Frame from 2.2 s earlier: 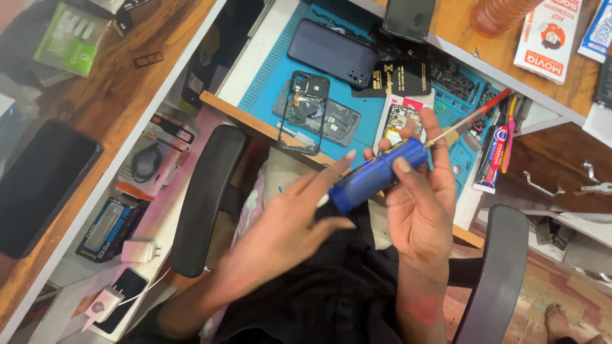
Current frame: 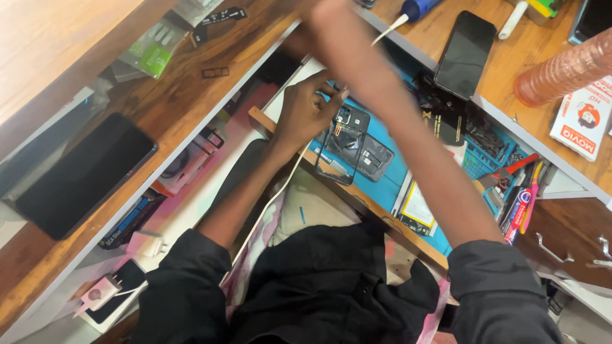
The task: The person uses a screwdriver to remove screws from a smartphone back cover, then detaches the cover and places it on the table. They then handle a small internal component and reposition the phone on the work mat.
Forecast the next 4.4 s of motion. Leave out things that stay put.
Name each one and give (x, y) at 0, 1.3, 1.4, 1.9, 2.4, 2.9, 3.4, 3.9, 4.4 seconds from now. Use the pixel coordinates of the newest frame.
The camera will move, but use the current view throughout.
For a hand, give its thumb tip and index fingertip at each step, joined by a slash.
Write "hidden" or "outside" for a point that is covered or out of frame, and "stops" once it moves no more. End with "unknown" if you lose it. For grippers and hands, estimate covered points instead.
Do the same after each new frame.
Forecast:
small black SIM tray: (215, 73) (325, 122) (322, 119) (244, 85) (197, 65) stops
phone midframe with black camera cover: (342, 144) (342, 144) (342, 144) (342, 144) (342, 144) (342, 144) (342, 144) (372, 143) (377, 143)
left hand: (346, 91)/(345, 74) (343, 116)/(345, 79) (338, 116)/(342, 83) (341, 108)/(339, 80) (340, 111)/(338, 76) (338, 103)/(336, 77) (378, 172)/(378, 147) (360, 168)/(363, 134) (362, 166)/(365, 135)
right hand: (266, 65)/(258, 30) (321, 142)/(339, 98) (316, 136)/(324, 102) (215, 77)/(207, 57) (240, 70)/(224, 50) (464, 131)/(462, 139) (429, 195)/(445, 171) (433, 194)/(455, 168) (441, 185)/(457, 161)

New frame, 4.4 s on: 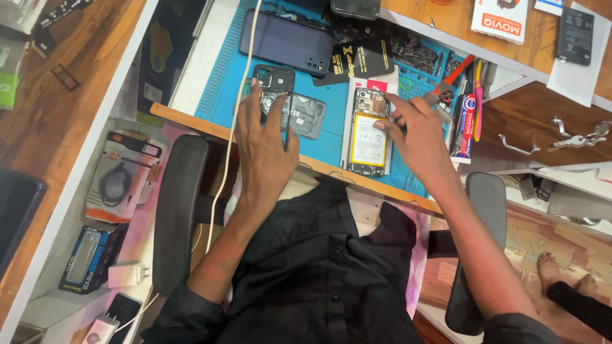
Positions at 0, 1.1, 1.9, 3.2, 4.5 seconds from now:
phone midframe with black camera cover: (271, 105) (371, 121) (372, 124) (378, 128) (379, 122)
left hand: (291, 132)/(281, 99) (389, 160)/(337, 94) (360, 121)/(355, 110) (367, 121)/(381, 92) (377, 100)/(379, 86)
right hand: (378, 126)/(386, 97) (392, 118)/(396, 94) (396, 123)/(402, 94) (399, 108)/(386, 101) (369, 131)/(376, 113)

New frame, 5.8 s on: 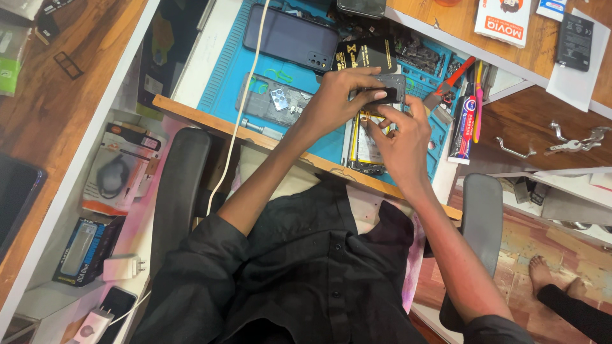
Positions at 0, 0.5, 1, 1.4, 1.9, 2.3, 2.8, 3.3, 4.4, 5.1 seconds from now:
left hand: (382, 96)/(381, 83) (379, 95)/(379, 85) (378, 96)/(377, 84) (378, 96)/(378, 85) (379, 94)/(378, 82) (379, 94)/(378, 82) (377, 92)/(379, 80) (374, 96)/(377, 83) (368, 89)/(371, 77) (369, 93)/(372, 79)
right hand: (370, 124)/(376, 105) (366, 124)/(373, 107) (365, 124)/(374, 107) (365, 124)/(372, 107) (363, 125)/(372, 106) (364, 125)/(368, 108) (360, 133)/(365, 107) (364, 133)/(365, 113) (376, 124)/(368, 113) (364, 118)/(368, 105)

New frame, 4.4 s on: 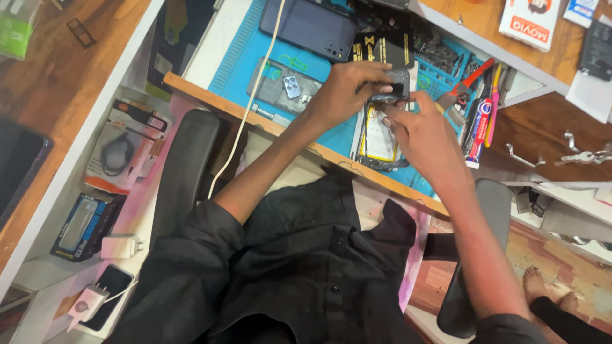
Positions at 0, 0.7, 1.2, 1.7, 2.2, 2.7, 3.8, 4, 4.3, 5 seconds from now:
phone midframe with black camera cover: (388, 113) (388, 114) (391, 117) (398, 121) (399, 119) (397, 118) (394, 119) (392, 110) (354, 106) (338, 144)
left hand: (386, 89)/(390, 76) (387, 92)/(391, 79) (393, 94)/(395, 82) (399, 97)/(403, 84) (400, 97)/(402, 85) (398, 97)/(401, 85) (392, 96)/(394, 84) (385, 75)/(391, 65) (341, 69)/(350, 63) (330, 92)/(336, 94)
right hand: (392, 125)/(384, 113) (380, 118)/(385, 105) (390, 113)/(392, 106) (386, 121)/(396, 110) (395, 115)/(399, 106) (377, 123)/(395, 110) (394, 119)/(398, 111) (451, 111)/(439, 107) (378, 122)/(391, 118) (360, 148)/(368, 139)

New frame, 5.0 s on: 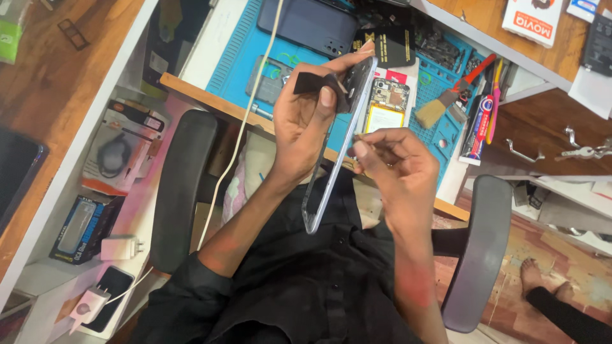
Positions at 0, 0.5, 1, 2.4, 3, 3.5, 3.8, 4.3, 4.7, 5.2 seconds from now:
phone midframe with black camera cover: (338, 144) (339, 169) (334, 176) (343, 181) (346, 179) (352, 180) stops
small orange flex cable: (357, 140) (358, 153) (347, 154) (336, 170) (336, 161) (338, 158) (336, 160) stops
left hand: (329, 93)/(336, 94) (321, 120)/(330, 113) (313, 128)/(320, 114) (318, 133)/(327, 127) (322, 130)/(331, 122) (327, 133)/(335, 126) (329, 134)/(337, 127) (325, 131)/(334, 127) (325, 134)/(337, 130) (330, 131)/(341, 124)
right hand: (360, 148)/(367, 139) (341, 158)/(384, 124) (339, 167)/(372, 130) (335, 172)/(380, 133) (340, 170)/(374, 137) (343, 172)/(366, 151) (342, 173)/(356, 158) (345, 179)/(344, 161) (350, 169)/(344, 163) (347, 163)/(337, 154)

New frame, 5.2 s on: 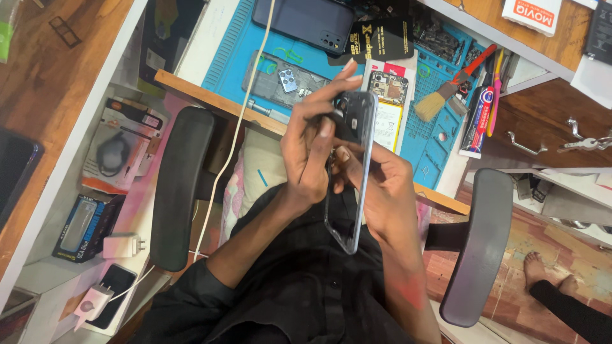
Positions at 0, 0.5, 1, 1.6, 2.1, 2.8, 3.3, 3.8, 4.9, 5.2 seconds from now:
phone midframe with black camera cover: (352, 170) (354, 163) (357, 171) (335, 176) (340, 183) (352, 178) (365, 163) (361, 164) (367, 189) (373, 192)
small orange flex cable: (335, 155) hidden hidden hidden hidden hidden hidden hidden hidden (364, 177)
left hand: (324, 121)/(335, 114) (336, 113)/(348, 109) (343, 125)/(353, 119) (320, 121)/(335, 124) (326, 128)/(341, 131) (347, 138)/(359, 115) (350, 180)/(363, 139) (346, 171)/(357, 154) (349, 179)/(370, 148) (350, 180)/(375, 147)
right hand: (343, 154)/(333, 145) (346, 151)/(337, 142) (346, 159)/(349, 155) (334, 167)/(333, 151) (343, 166)/(338, 164) (358, 167)/(353, 160) (378, 157)/(371, 154) (378, 158)/(365, 158) (379, 173)/(374, 160) (378, 174)/(378, 160)

